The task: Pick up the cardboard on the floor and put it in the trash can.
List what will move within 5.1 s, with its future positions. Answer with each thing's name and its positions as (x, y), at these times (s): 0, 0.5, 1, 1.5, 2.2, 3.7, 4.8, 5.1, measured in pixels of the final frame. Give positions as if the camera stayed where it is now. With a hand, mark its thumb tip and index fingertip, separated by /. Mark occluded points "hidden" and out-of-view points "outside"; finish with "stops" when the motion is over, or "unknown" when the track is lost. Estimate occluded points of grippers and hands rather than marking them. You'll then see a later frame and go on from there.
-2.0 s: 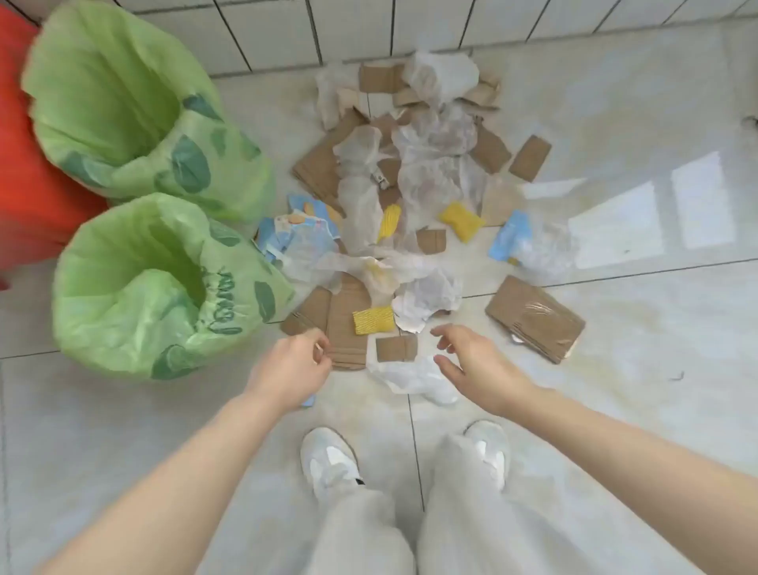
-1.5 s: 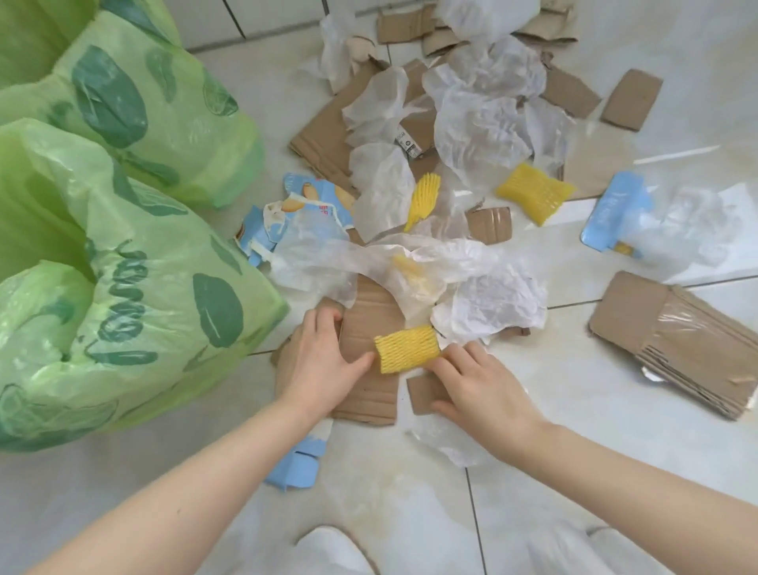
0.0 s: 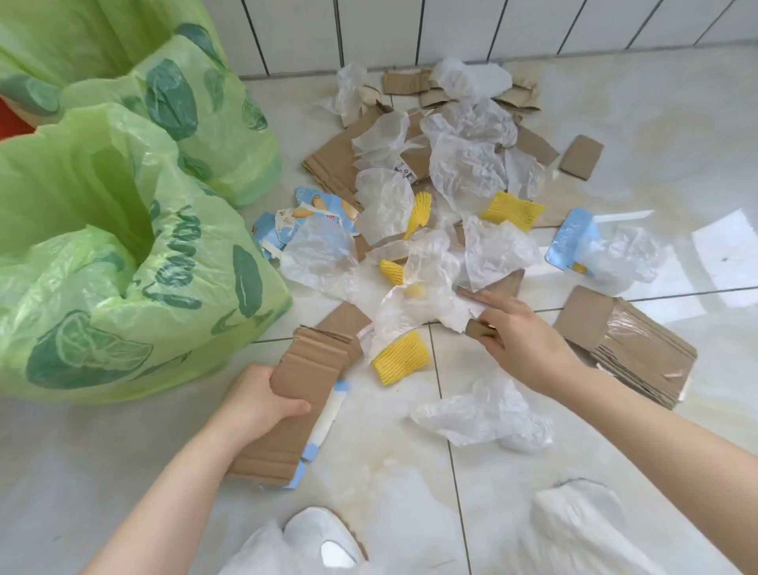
long corrugated cardboard with blue carton scrap: (293, 405) (305, 425) (311, 423) (289, 435) (261, 442) (326, 382) (180, 233) outside
small cardboard scraps with white paper: (481, 328) (464, 365) (467, 379) (480, 384) (502, 369) (481, 342) (362, 204) (94, 67)
left hand: (310, 409)/(301, 397) (320, 428)/(302, 406) (329, 426)/(305, 404) (299, 445)/(297, 414) (284, 441)/(276, 427) (336, 376)/(296, 358) (164, 234)/(65, 189) outside
right hand: (481, 326)/(488, 334) (465, 370)/(467, 365) (470, 387)/(468, 383) (498, 368)/(460, 370) (504, 400)/(492, 357) (476, 350)/(497, 324) (365, 200)/(339, 189) (139, 103)/(130, 68)

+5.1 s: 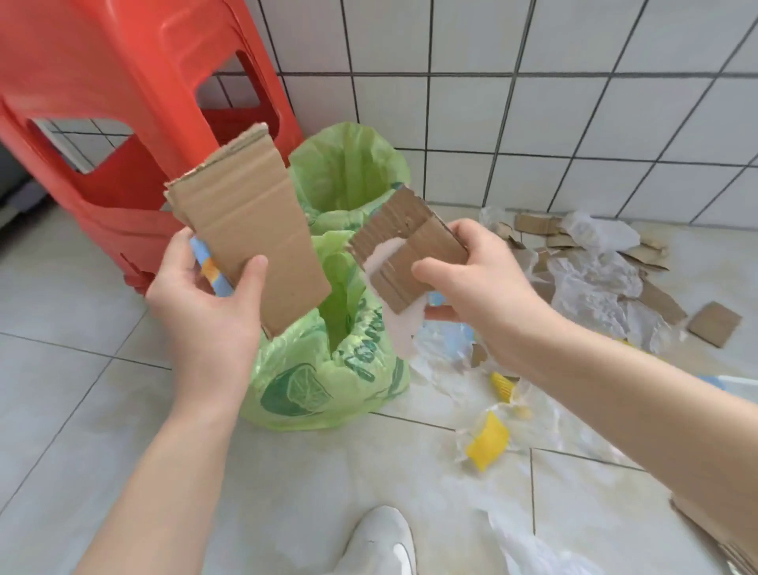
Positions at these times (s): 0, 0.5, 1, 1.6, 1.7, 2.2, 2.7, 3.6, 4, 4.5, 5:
long corrugated cardboard with blue carton scrap: (251, 231) (297, 318) (316, 320) stops
small cardboard scraps with white paper: (409, 251) (336, 289) (333, 335) hidden hidden hidden hidden hidden hidden hidden hidden
large taped cardboard piece: outside outside outside outside outside outside outside (694, 463) outside outside outside
narrow cardboard strip: (580, 370) (580, 370) (580, 370) (580, 370) (580, 370) (580, 370) (580, 370) (551, 416) (541, 415) (536, 365) (623, 391)
yellow foam net: (487, 440) (487, 440) (487, 440) (487, 440) (487, 440) (487, 440) (487, 440) (490, 522) (497, 526) stops
yellow foam net: (544, 347) (544, 347) (544, 347) (544, 347) (544, 347) (544, 347) (525, 338) (513, 465) (461, 435) stops
left hand: (261, 253)/(233, 234) (287, 332)/(272, 336) (294, 328)/(273, 309) (450, 354)/(457, 345) (482, 396)/(488, 388) (569, 420)/(570, 413) (553, 390)/(551, 346) (546, 426)/(542, 418) (539, 423)/(558, 401) (545, 362)/(542, 362) (659, 388)/(645, 367)
right hand: (418, 268)/(419, 249) (332, 285)/(341, 285) (328, 302)/(336, 295) (527, 361)/(516, 351) (565, 405)/(557, 396) (737, 531)/(740, 483) (685, 513)/(698, 472) (629, 430)/(632, 421) (723, 420)/(727, 436) outside outside

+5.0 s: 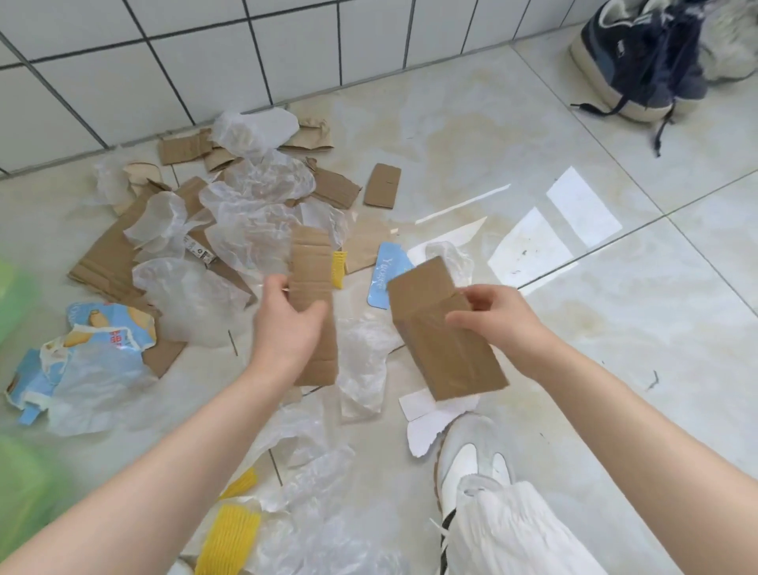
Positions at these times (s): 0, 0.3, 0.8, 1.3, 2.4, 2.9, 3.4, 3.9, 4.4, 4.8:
large taped cardboard piece: (444, 332) (491, 264) (401, 271) (414, 278) (339, 292) (303, 329) (292, 350) (291, 354) (286, 352) (284, 346)
narrow cardboard strip: (311, 308) (431, 390) (437, 405) (384, 390) (195, 352) (188, 371) (165, 378) (168, 378) (184, 366) (216, 329)
left hand: (317, 299)/(302, 282) (425, 395)/(420, 392) (431, 410)/(421, 383) (361, 396)/(380, 357) (206, 340)/(215, 346) (197, 360)/(207, 364) (173, 371)/(173, 379) (171, 377)/(170, 369) (176, 368)/(178, 369) (213, 336)/(208, 343)
right hand: (448, 321)/(447, 298) (506, 255)/(498, 256) (407, 237)/(406, 243) (425, 253)/(432, 260) (360, 284)/(354, 270) (333, 301)/(328, 300) (306, 323)/(329, 302) (301, 328)/(304, 309) (286, 331)/(293, 303) (290, 330)/(286, 309)

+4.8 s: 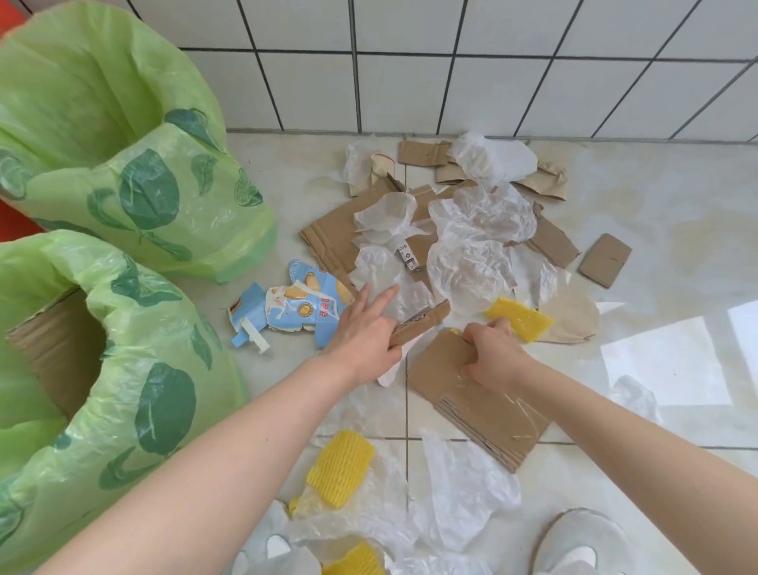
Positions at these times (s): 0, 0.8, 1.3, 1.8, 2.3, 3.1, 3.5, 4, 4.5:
large taped cardboard piece: (480, 397) (468, 298) (338, 316) (346, 341) (347, 336) (153, 289) (17, 306) (57, 349) (57, 349)
narrow cardboard strip: (397, 334) (347, 360) (258, 299) (274, 341) (277, 340) outside outside (5, 375) (5, 375)
left hand: (400, 344)/(392, 348) (358, 371)/(362, 369) (254, 308)/(241, 310) (284, 334)/(266, 334) (287, 331)/(276, 327) outside outside outside (164, 314)/(172, 295)
right hand: (464, 369)/(464, 346) (453, 269)/(453, 244) (314, 290)/(321, 293) (321, 316)/(325, 297) (321, 315)/(317, 292) (45, 193)/(26, 167) outside outside/(34, 271) (291, 272)/(279, 267)

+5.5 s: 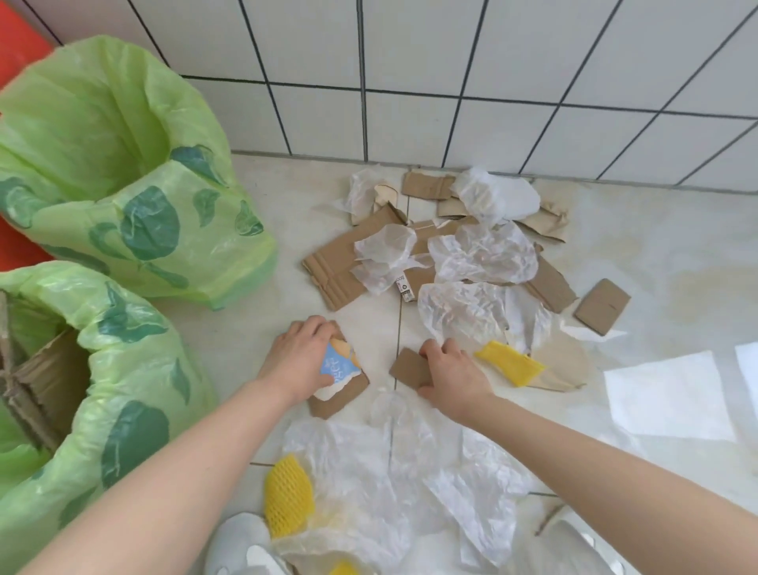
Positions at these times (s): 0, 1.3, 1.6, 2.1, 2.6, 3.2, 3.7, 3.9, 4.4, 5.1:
blue biscuit carton piece with cardboard: (334, 365) (337, 391) (328, 393) (331, 369) (332, 310) (334, 274) (338, 284) (322, 279) (253, 281) outside
small brown cardboard pieces: (415, 370) (577, 372) (576, 373) (582, 378) (612, 332) (597, 305) (595, 291) (606, 266) (425, 247) (65, 314)
left hand: (334, 376)/(335, 335) (333, 390)/(336, 364) (336, 391)/(330, 362) (330, 366)/(322, 356) (337, 303)/(318, 297) (340, 264)/(322, 252) (343, 275)/(336, 269) (327, 269)/(313, 267) (248, 268)/(224, 280) outside
right hand: (423, 388)/(428, 356) (582, 373)/(587, 373) (561, 364)/(596, 368) (566, 374)/(579, 376) (615, 331)/(609, 325) (593, 291)/(620, 298) (596, 282)/(610, 270) (609, 259)/(623, 249) (422, 226)/(434, 206) (24, 302)/(21, 251)

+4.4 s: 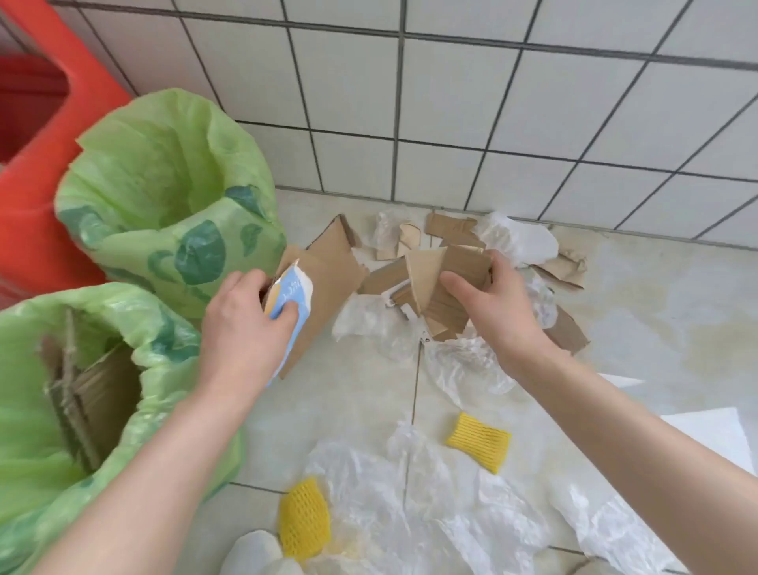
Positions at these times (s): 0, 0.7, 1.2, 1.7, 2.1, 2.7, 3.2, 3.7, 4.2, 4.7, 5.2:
blue biscuit carton piece with cardboard: (288, 311) outside outside (45, 423) (47, 427) (50, 433) hidden hidden hidden hidden hidden
small brown cardboard pieces: (450, 288) (144, 332) (35, 398) (81, 391) (81, 391) (81, 391) hidden hidden hidden hidden hidden
notched cardboard with tape and small label: hidden hidden hidden hidden hidden (439, 327) (456, 331) (410, 362) (404, 384) (404, 375) (403, 321)
crumpled clear plastic bag: (501, 298) (501, 298) (501, 298) (501, 298) (501, 298) (504, 299) (546, 334) (586, 351) (662, 393) stops
left hand: (286, 299)/(264, 309) outside outside (50, 451)/(21, 408) (87, 354)/(91, 325) (380, 363)/(389, 350) (440, 353)/(455, 316) (393, 424)/(396, 385) (394, 362)/(420, 331) (397, 375)/(396, 346) (411, 305)/(391, 318)
right hand: (449, 269)/(461, 251) (108, 324)/(108, 279) outside (79, 355)/(70, 340) (228, 334)/(218, 328) (459, 339)/(471, 299) (520, 357)/(544, 345) (563, 369)/(568, 350) (561, 371)/(573, 361) (543, 325)/(581, 317) (554, 335)/(609, 303)

